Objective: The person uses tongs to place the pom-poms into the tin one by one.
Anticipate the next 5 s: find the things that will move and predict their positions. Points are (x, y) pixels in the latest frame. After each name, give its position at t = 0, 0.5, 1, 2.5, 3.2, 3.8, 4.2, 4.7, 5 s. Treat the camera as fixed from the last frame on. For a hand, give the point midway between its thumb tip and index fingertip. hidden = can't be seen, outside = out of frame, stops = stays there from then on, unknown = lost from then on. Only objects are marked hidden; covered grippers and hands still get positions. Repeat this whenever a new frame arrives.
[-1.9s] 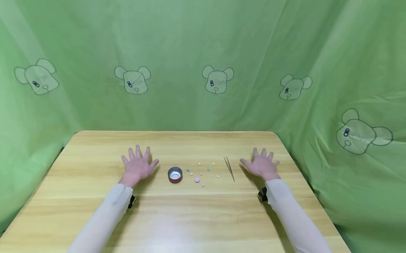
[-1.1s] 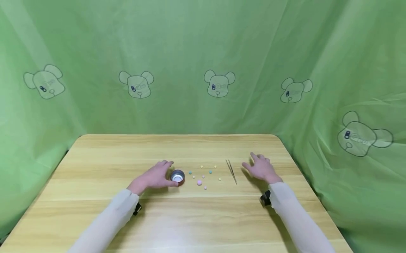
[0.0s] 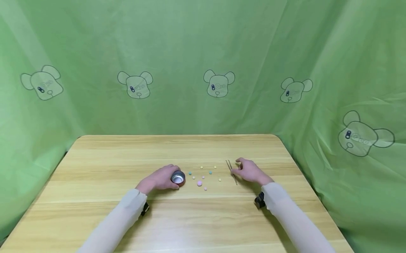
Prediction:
metal tweezers: (231, 171) (231, 171) (232, 170) (233, 178) stops
right hand: (243, 164) (240, 167) (240, 168) (238, 177) stops

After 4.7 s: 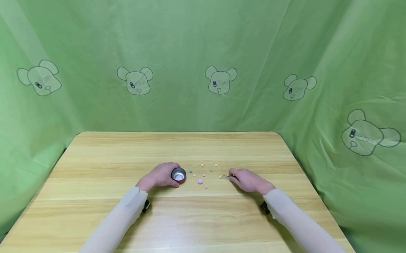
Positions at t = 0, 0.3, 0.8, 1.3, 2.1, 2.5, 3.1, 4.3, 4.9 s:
metal tweezers: (232, 178) (232, 177) (230, 174) (222, 172) (203, 169) (199, 170) (196, 170) (202, 169) (216, 161)
small yellow pom-pom: (220, 176) (219, 176) (217, 173) (209, 170) (189, 169) (185, 170) (182, 171) hidden hidden
right hand: (239, 178) (239, 177) (236, 175) (228, 171) (210, 170) (206, 170) (203, 171) (206, 169) (222, 162)

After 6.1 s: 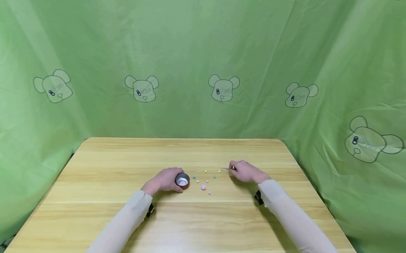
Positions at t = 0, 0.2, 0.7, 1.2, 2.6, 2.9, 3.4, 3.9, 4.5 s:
metal tweezers: (233, 169) (233, 170) (231, 170) (231, 170) (230, 169) (230, 169) (228, 169) (227, 169) (217, 169)
small yellow pom-pom: (219, 171) (219, 171) (219, 171) (218, 171) (217, 169) (217, 169) (217, 169) (214, 168) (204, 170)
right hand: (239, 170) (239, 171) (237, 171) (237, 170) (235, 169) (235, 169) (233, 169) (232, 170) (223, 171)

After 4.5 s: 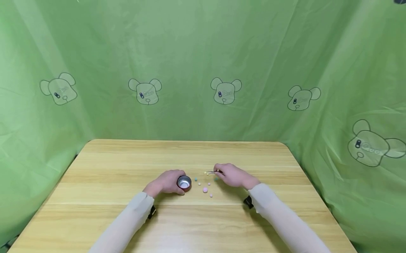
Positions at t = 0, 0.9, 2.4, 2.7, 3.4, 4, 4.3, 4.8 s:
metal tweezers: (218, 171) (201, 177) (217, 171) (227, 173) (229, 177) stops
small yellow pom-pom: (206, 172) (188, 179) hidden hidden hidden hidden hidden hidden
right hand: (224, 173) (209, 178) (222, 172) (231, 173) (235, 178) stops

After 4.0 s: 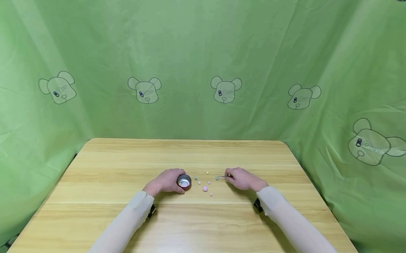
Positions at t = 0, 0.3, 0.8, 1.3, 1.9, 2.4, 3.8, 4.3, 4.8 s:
metal tweezers: (230, 177) (229, 177) (229, 176) (227, 175) (226, 175) (225, 173) (226, 172) (223, 171) (219, 172)
small teal pom-pom: (217, 179) (215, 178) (216, 178) (214, 176) (213, 175) (213, 175) (214, 173) (211, 172) (206, 173)
right hand: (235, 178) (234, 178) (234, 177) (233, 176) (232, 175) (231, 173) (232, 174) (229, 172) (223, 173)

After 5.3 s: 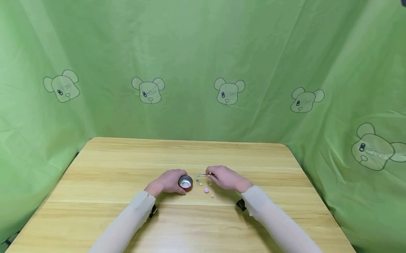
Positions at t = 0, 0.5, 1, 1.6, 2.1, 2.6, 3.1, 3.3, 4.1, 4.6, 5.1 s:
metal tweezers: (211, 174) (204, 176) (203, 178) (202, 179) (202, 179) (207, 178) (218, 185) (222, 188) stops
small teal pom-pom: (198, 176) (191, 178) (190, 181) (189, 182) hidden hidden hidden hidden hidden hidden hidden
right hand: (217, 176) (211, 177) (209, 179) (208, 180) (209, 180) (213, 179) (225, 185) (229, 188) (232, 194) stops

